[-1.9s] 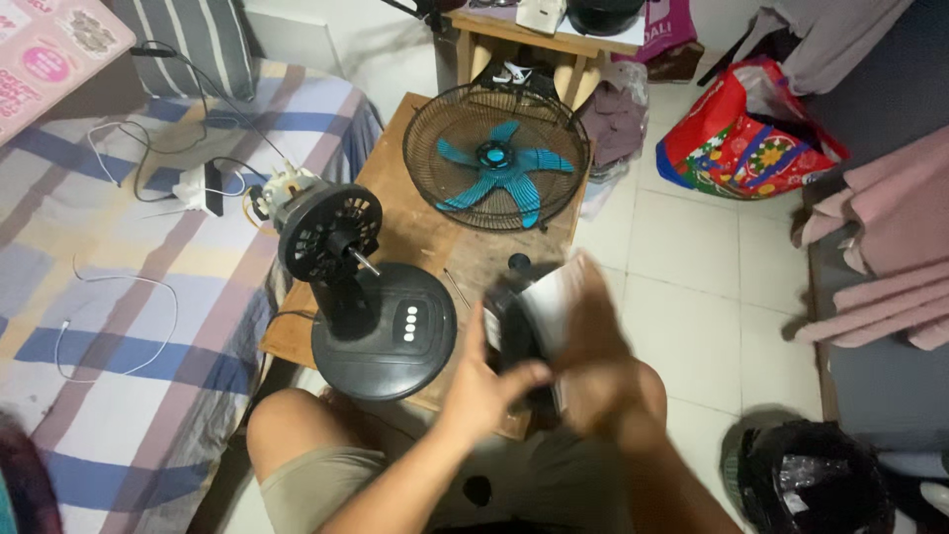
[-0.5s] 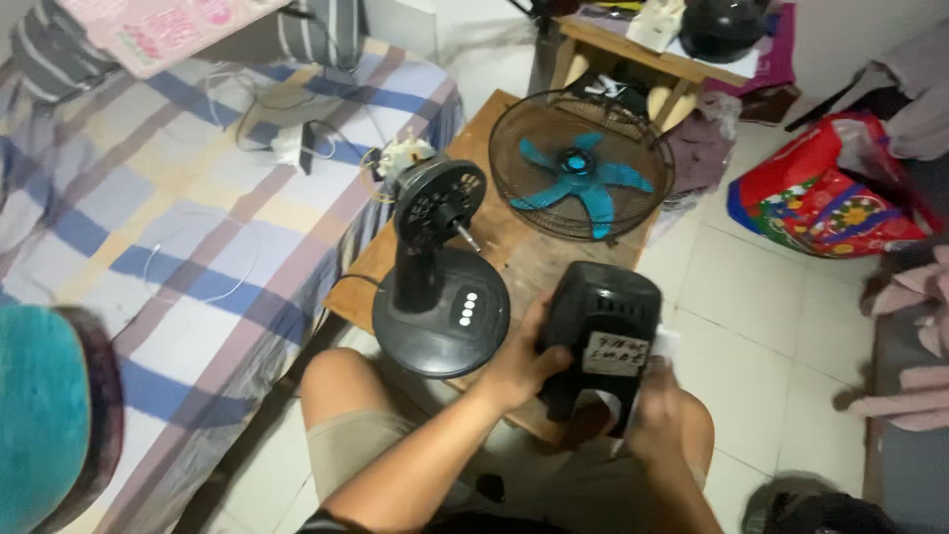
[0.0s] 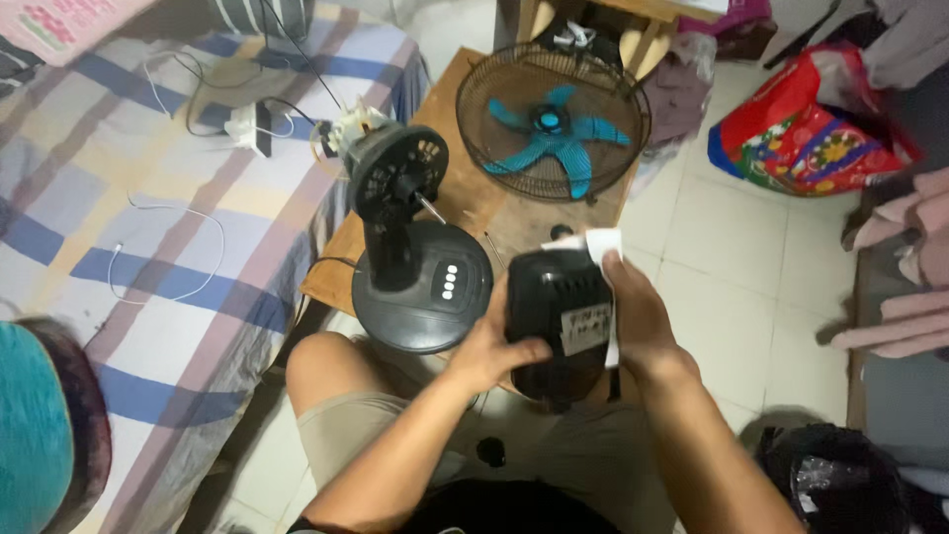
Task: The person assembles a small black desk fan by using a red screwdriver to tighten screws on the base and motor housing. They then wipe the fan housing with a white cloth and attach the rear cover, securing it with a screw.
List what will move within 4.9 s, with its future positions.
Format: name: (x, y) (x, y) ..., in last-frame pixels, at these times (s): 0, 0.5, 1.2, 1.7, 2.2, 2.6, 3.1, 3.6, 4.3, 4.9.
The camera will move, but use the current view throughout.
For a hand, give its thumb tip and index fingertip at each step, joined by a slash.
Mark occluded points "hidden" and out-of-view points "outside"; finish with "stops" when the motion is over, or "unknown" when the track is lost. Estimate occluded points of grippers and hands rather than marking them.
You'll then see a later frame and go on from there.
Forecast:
black plastic motor cover: (559, 320) (540, 305) (544, 309) (540, 311) (552, 339) (594, 355) (585, 358) (593, 364) (645, 304) (549, 206)
white cloth: (605, 260) (607, 291) (657, 299) (629, 400) (584, 346) (537, 289) (517, 302) (558, 309) (443, 346) (443, 368)
left hand: (539, 353)/(520, 270) (529, 298)/(522, 271) (503, 308)/(526, 296) (493, 302)/(528, 292) (490, 316)/(546, 313) (569, 387)/(541, 289) (535, 357)/(526, 313) (584, 433)/(585, 324) (412, 360)/(417, 331) (413, 362)/(418, 355)
right hand: (616, 257)/(577, 254) (612, 294)/(619, 240) (710, 308)/(684, 282) (686, 357)/(656, 333) (620, 315)/(612, 299) (590, 396)/(613, 322) (553, 403)/(608, 310) (555, 388)/(609, 313) (629, 333)/(686, 302) (544, 240)/(585, 200)

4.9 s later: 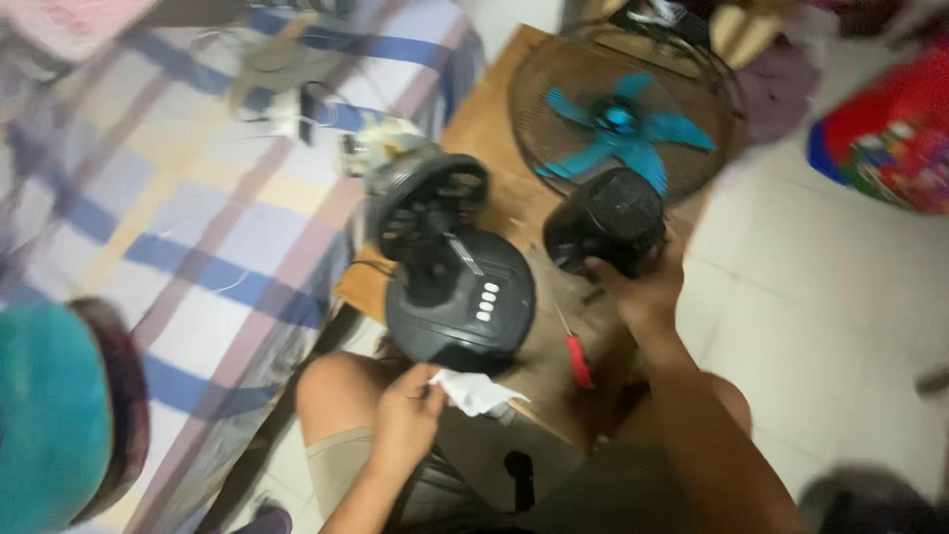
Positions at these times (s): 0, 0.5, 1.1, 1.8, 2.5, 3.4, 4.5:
black plastic motor cover: (605, 225) (826, 370) (934, 476) (795, 394) (758, 470) (464, 406) (325, 217)
white cloth: (476, 392) (577, 339) (627, 257) (605, 272) stops
black desk fan body with base and motor: (432, 268) (432, 268) (432, 268) (444, 278) (438, 273) (416, 301) (416, 301)
left hand: (445, 387)/(450, 378) (551, 326)/(544, 316) (613, 239)/(599, 231) (439, 292)/(413, 219) (441, 297)/(436, 256) (388, 431)/(406, 355) (267, 265)/(284, 176)
right hand: (596, 264)/(649, 221) (820, 412)/(849, 386) outside/(925, 480) (854, 420)/(746, 372) (744, 424)/(658, 380) (458, 423)/(408, 447) (532, 329)/(510, 318)

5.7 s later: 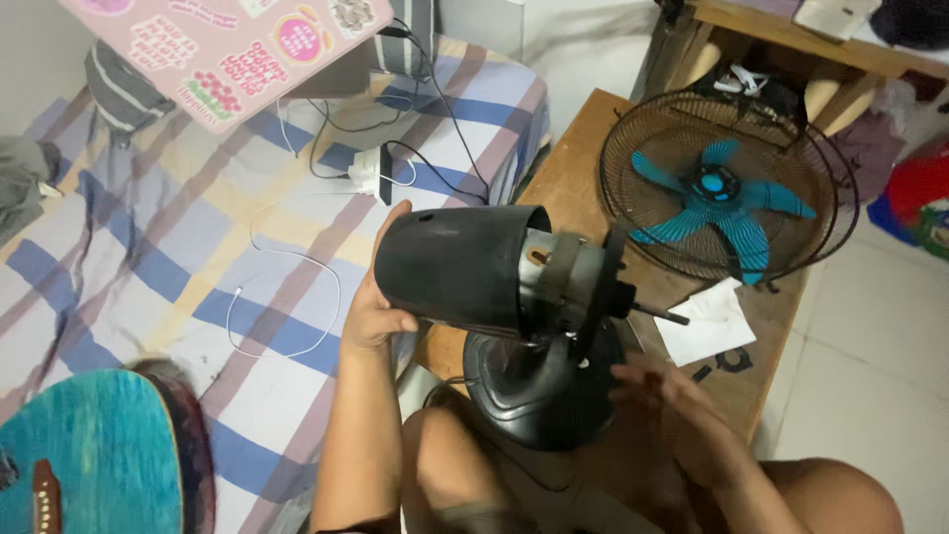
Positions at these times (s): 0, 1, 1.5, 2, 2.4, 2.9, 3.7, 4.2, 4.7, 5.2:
black plastic motor cover: (460, 270) (510, 274) (507, 269) (520, 263) (489, 265) (511, 269) (511, 258) (549, 261) (526, 252) (536, 273)
white cloth: (704, 323) (704, 323) (704, 323) (704, 323) (704, 323) (690, 323) (521, 292) (539, 199) (560, 305) (545, 381)
black desk fan body with base and motor: (546, 363) (532, 373) (479, 367) (479, 370) (505, 360) (507, 372) (476, 370) (489, 373) (493, 381) (482, 387)
left hand: (418, 330)/(406, 208) (452, 325)/(446, 201) (415, 316)/(403, 195) (454, 324)/(455, 221) (458, 326)/(457, 257) (472, 335)/(466, 267) (503, 315)/(506, 242) (515, 313)/(500, 235) (510, 320)/(505, 250) (492, 327)/(495, 246)
right hand: (668, 380)/(629, 358) (546, 387)/(615, 235) (538, 360)/(556, 286) (542, 347)/(551, 288) (754, 320)/(758, 311) (714, 318)/(730, 312) (595, 352)/(560, 274) (592, 225)/(604, 218) (553, 401)/(575, 333) (570, 385)/(562, 365)

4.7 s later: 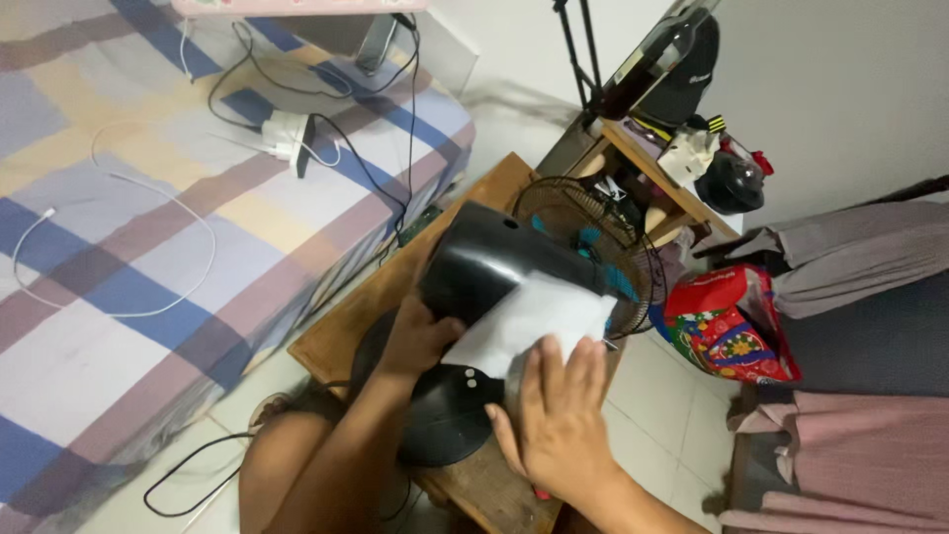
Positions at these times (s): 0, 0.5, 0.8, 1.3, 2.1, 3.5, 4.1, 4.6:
black plastic motor cover: (492, 270) (507, 290) (510, 284) (520, 293) (480, 291) (455, 280) (468, 285) (418, 285)
white cloth: (531, 322) (502, 388) (527, 362) (598, 264) (536, 408) (557, 330) (591, 452) (597, 375)
black desk fan body with base and motor: (432, 386) (430, 389) (433, 387) (431, 386) (446, 386) (448, 395) (454, 378) (465, 379)
left hand: (468, 328)/(465, 264) (461, 330)/(464, 256) (468, 331)/(459, 254) (472, 337)/(456, 256) (435, 327)/(442, 278) (437, 337)/(443, 270) (427, 340)/(436, 277) (395, 342)/(414, 296)
right hand: (490, 412)/(535, 349) (509, 398)/(518, 377) (535, 355)/(566, 322) (595, 261)/(577, 261) (560, 411)/(546, 397) (574, 347)/(593, 296) (606, 452)/(608, 445) (620, 376)/(619, 375)

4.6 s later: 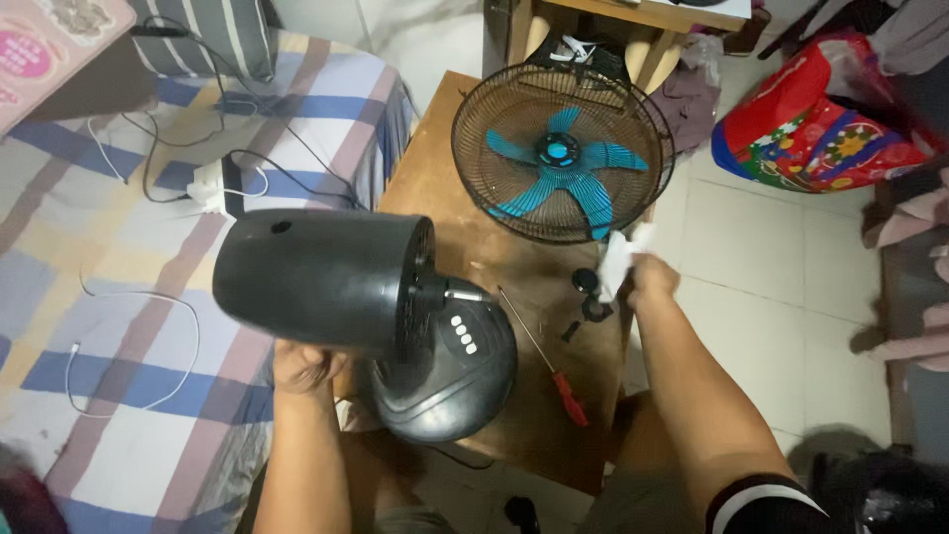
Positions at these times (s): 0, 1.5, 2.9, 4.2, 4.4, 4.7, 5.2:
black plastic motor cover: (319, 282) (300, 269) (387, 296) (366, 265) (355, 232) (349, 221) (354, 229)
white cloth: (618, 261) (563, 272) stops
black desk fan body with base and motor: (415, 349) (343, 377) (421, 393) (425, 416) (424, 388) (418, 377) (414, 378)
left hand: (313, 349)/(326, 292) (305, 346)/(289, 275) (419, 404)/(341, 364) (361, 357)/(244, 231) (333, 317)/(241, 199) (338, 295)/(241, 183) (346, 281)/(257, 172)
right hand: (647, 251)/(647, 250) (320, 376)/(346, 348) (431, 355)/(404, 277) (420, 316)/(408, 145) (405, 261)/(396, 123) (390, 245)/(376, 127) (385, 239)/(343, 161)

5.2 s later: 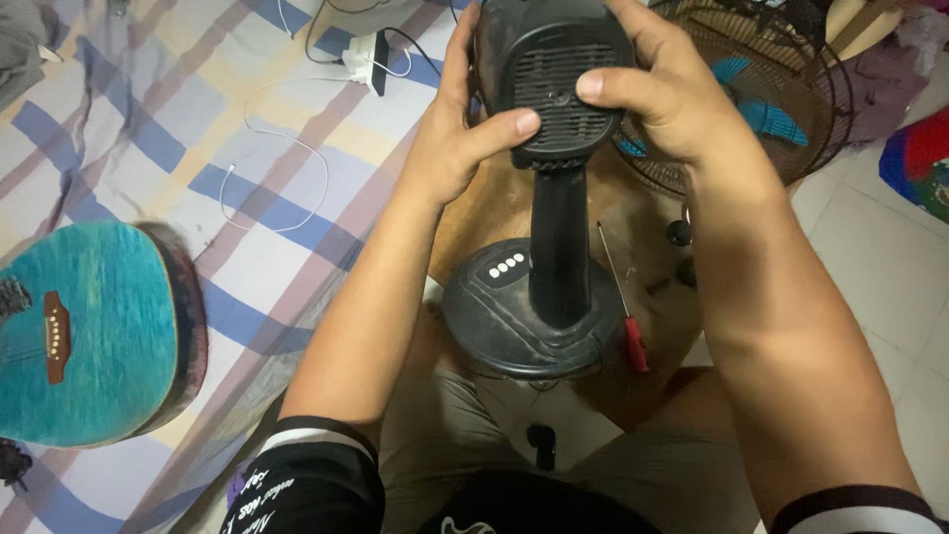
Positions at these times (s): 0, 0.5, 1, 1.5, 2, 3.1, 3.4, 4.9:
black plastic motor cover: (553, 74) (553, 71) (542, 55) (535, 58) (526, 59) (498, 25) (496, 28) (498, 42)
black desk fan body with base and motor: (559, 240) (560, 242) (558, 242) (545, 237) (532, 244) (524, 158) (528, 150) (530, 200)
left hand: (531, 123)/(476, 2) (522, 126)/(474, 6) (509, 115)/(470, 0) (506, 91)/outside (494, 97)/outside (449, 30)/outside (446, 37)/outside (476, 77)/(424, 10)
right hand: (589, 82)/outside (591, 90)/outside (578, 110)/outside (565, 90)/outside (543, 108)/outside (511, 51)/outside (505, 54)/outside (499, 167)/(503, 145)

